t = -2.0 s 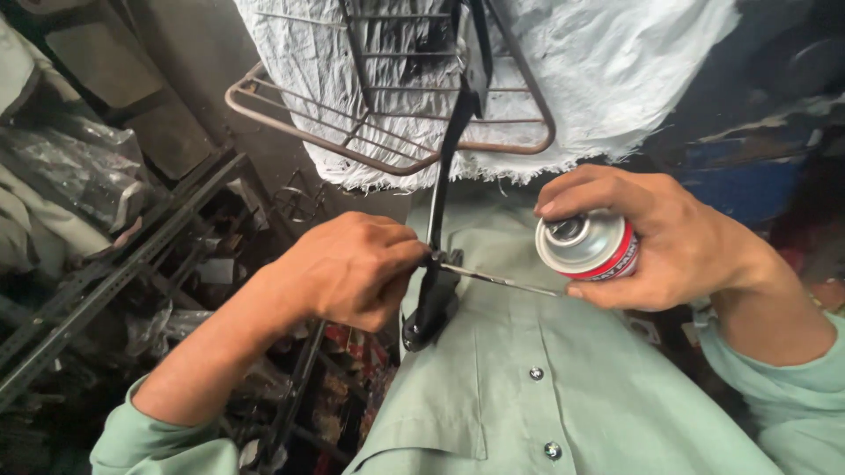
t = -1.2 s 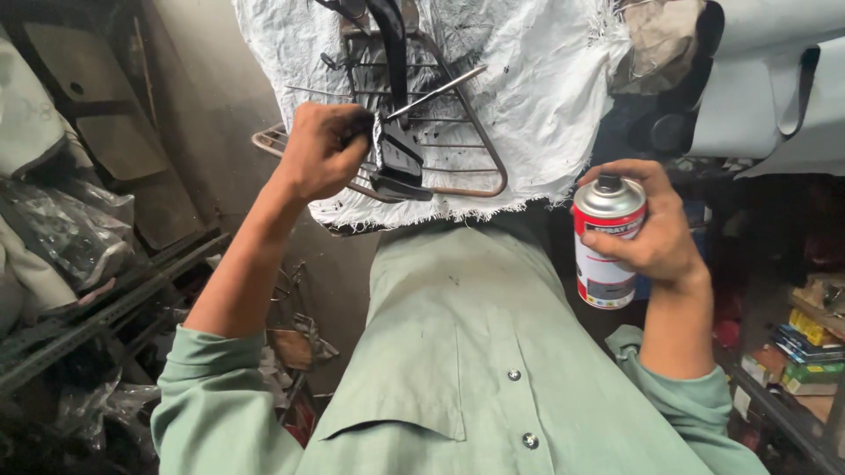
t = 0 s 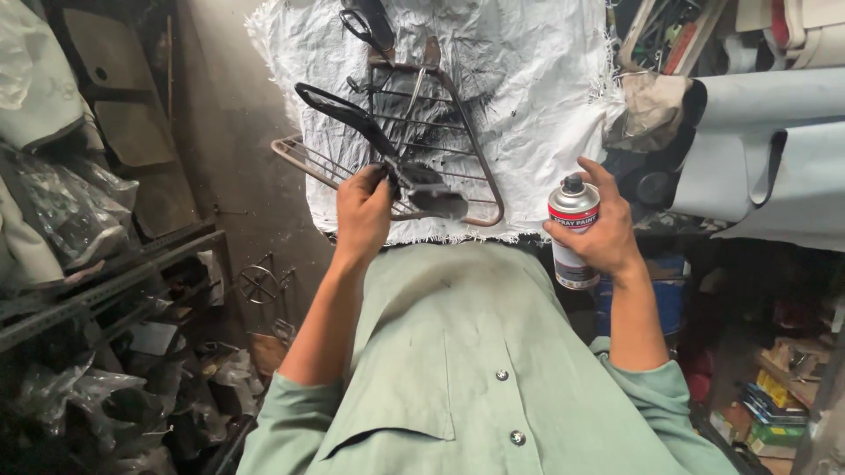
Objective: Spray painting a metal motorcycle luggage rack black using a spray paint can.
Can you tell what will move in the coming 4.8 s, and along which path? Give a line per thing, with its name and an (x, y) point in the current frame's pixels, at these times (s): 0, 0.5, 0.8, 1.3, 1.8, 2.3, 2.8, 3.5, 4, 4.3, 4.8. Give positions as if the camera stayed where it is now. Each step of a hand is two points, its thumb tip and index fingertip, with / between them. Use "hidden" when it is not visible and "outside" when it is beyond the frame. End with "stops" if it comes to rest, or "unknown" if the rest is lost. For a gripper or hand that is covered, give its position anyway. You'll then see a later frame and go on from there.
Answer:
red and white spray paint can: (574, 234) (569, 234) (575, 238) (563, 238) (557, 244) (501, 285) (411, 305) (194, 364) (199, 189) (240, 148) (261, 137)
black U-shaped motorcycle grab rail: (372, 135) (422, 182) (432, 194) (421, 168) stops
thin metal T-handle wrench: (412, 106) (419, 64) (415, 65) (427, 100) (501, 128) (541, 116) stops
white frayed woven sack: (449, 119) (449, 119) (449, 119) (449, 119) (449, 119) (449, 119) (449, 119) (449, 119) (378, 127) (380, 147) (368, 131)
left hand: (385, 178)/(398, 182) (414, 100)/(426, 106) (410, 80)/(420, 83) (421, 111)/(433, 113) (498, 166)/(491, 164) (318, 220)/(322, 218) (183, 226)/(190, 237) (304, 101)/(319, 117) (300, 109)/(301, 116) (306, 103)/(309, 104) (296, 98)/(303, 97)
right hand: (546, 226)/(582, 159) (544, 226)/(586, 157) (549, 228)/(593, 160) (541, 230)/(579, 165) (537, 230)/(569, 172) (506, 266)/(531, 227) (451, 298)/(458, 269) (224, 358)/(259, 333) (204, 178)/(246, 175) (253, 132)/(270, 126) (275, 121)/(292, 114)

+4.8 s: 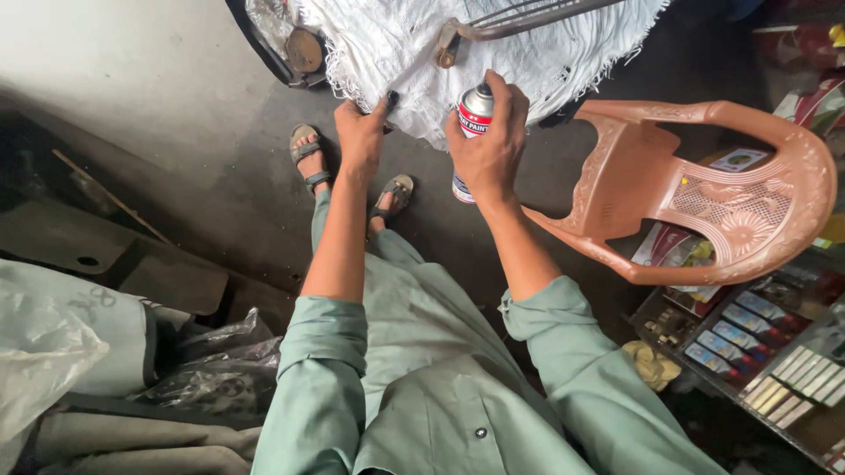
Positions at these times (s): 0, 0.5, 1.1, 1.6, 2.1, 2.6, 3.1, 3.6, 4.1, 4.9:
red and white spray paint can: (471, 140) (473, 164) (489, 144) (505, 133) (586, 116) (645, 75) outside outside outside (654, 63)
white frayed woven sack: (462, 46) (468, 56) (446, 51) (439, 48) (439, 31) outside outside outside outside outside
left hand: (389, 96)/(385, 91) (386, 95)/(383, 89) (379, 106)/(378, 104) (381, 104)/(379, 100) (387, 106)/(380, 115) (386, 101)/(378, 98) (339, 121)/(333, 115) (349, 117)/(339, 113) (360, 131)/(350, 129) (380, 139)/(376, 138)
right hand: (456, 113)/(490, 73) (457, 142)/(495, 105) (469, 123)/(508, 83) (489, 109)/(529, 70) (572, 84)/(629, 49) (636, 44)/(693, 5) outside outside outside (610, 59)/outside

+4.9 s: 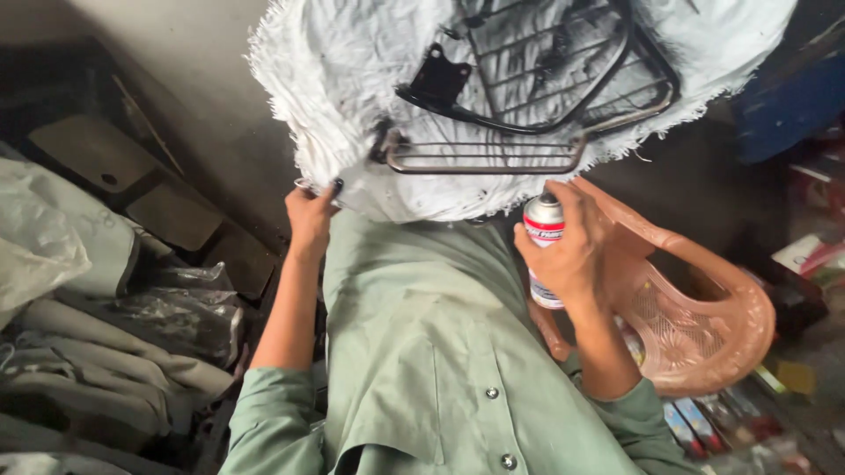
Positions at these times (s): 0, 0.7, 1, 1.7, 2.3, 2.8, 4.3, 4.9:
red and white spray paint can: (545, 247) (349, 175) (343, 157) (343, 168) (350, 181) (361, 189) (414, 180) (426, 196)
white frayed woven sack: (482, 92) (421, 77) (414, 67) (414, 70) (400, 77) (390, 78) (406, 88) (402, 87)
left hand: (334, 183)/(333, 179) (328, 186)/(331, 184) (328, 180)/(331, 179) (329, 177)/(332, 175) (325, 172)/(329, 169) (322, 169)/(326, 168) (336, 171)/(340, 167) (339, 172)/(343, 167)
right hand: (520, 224)/(550, 183) (343, 161)/(359, 115) (336, 149)/(351, 101) (337, 163)/(351, 113) (348, 178)/(358, 132) (357, 182)/(369, 138) (406, 169)/(426, 122) (420, 180)/(446, 140)

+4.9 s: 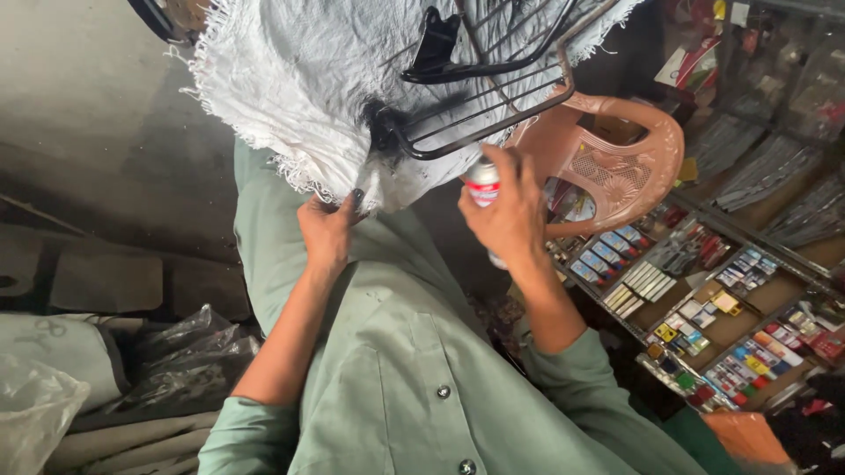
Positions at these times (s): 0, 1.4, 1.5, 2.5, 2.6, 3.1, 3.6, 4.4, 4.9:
red and white spray paint can: (487, 205) (566, 214) (577, 214) (587, 218) (599, 206) (649, 143) (641, 140) (647, 125) (678, 95)
white frayed woven sack: (383, 77) (402, 87) (404, 88) (409, 81) (415, 81) (431, 91) (459, 95) (457, 90) (464, 74)
left hand: (353, 194)/(352, 185) (361, 192)/(359, 184) (362, 193)/(359, 184) (349, 221)/(341, 209) (354, 226)/(345, 213) (379, 246)/(373, 242) (405, 242)/(396, 236) (399, 239)/(394, 238) (388, 233)/(384, 231)
right hand: (470, 187)/(492, 143) (544, 191)/(583, 159) (560, 185)/(601, 158) (575, 196)/(616, 171) (583, 182)/(621, 154) (621, 138)/(633, 99) (614, 139)/(618, 102) (618, 114)/(642, 79) (658, 79)/(704, 41)

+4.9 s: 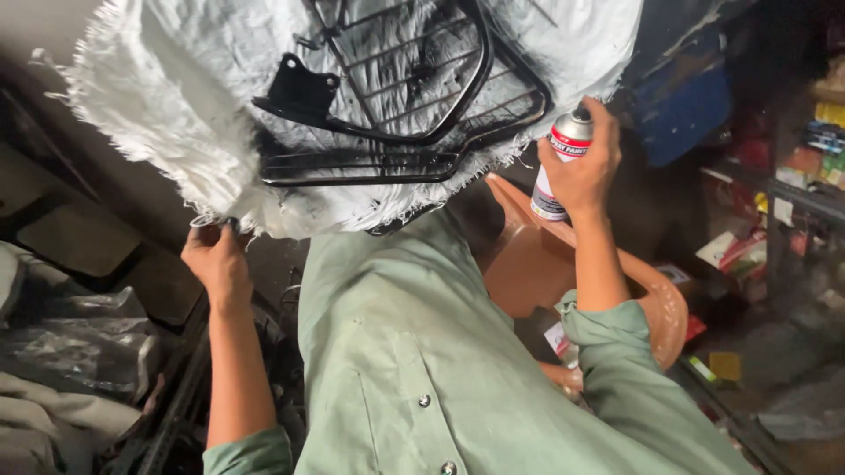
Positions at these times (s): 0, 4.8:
red and white spray paint can: (562, 161) (522, 218)
white frayed woven sack: (363, 99) (370, 30)
right hand: (543, 140)/(582, 100) (506, 196)/(551, 163)

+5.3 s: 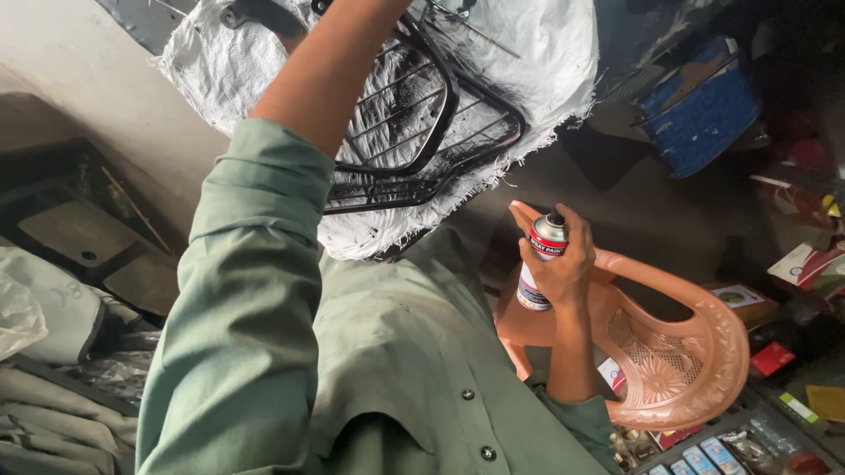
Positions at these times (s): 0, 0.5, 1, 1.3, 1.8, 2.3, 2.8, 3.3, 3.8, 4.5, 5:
red and white spray paint can: (543, 259) (507, 233) (301, 116) (236, 98) (216, 65) (220, 57) (254, 53) (276, 87) (285, 103) (311, 94) (300, 110)
white frayed woven sack: (403, 106) (403, 106) (403, 106) (395, 100) (334, 107) (320, 105) (321, 106) (321, 105) (320, 108) (322, 106) (316, 111)
right hand: (524, 240)/(559, 207) (483, 216)/(511, 175) (286, 108)/(264, 54) (229, 90)/(198, 35) (214, 66)/(182, 17) (218, 58)/(186, 11) (250, 53)/(225, 2) (268, 80)/(250, 33) (277, 95)/(260, 47) (301, 79)/(289, 29) (289, 101)/(277, 55)

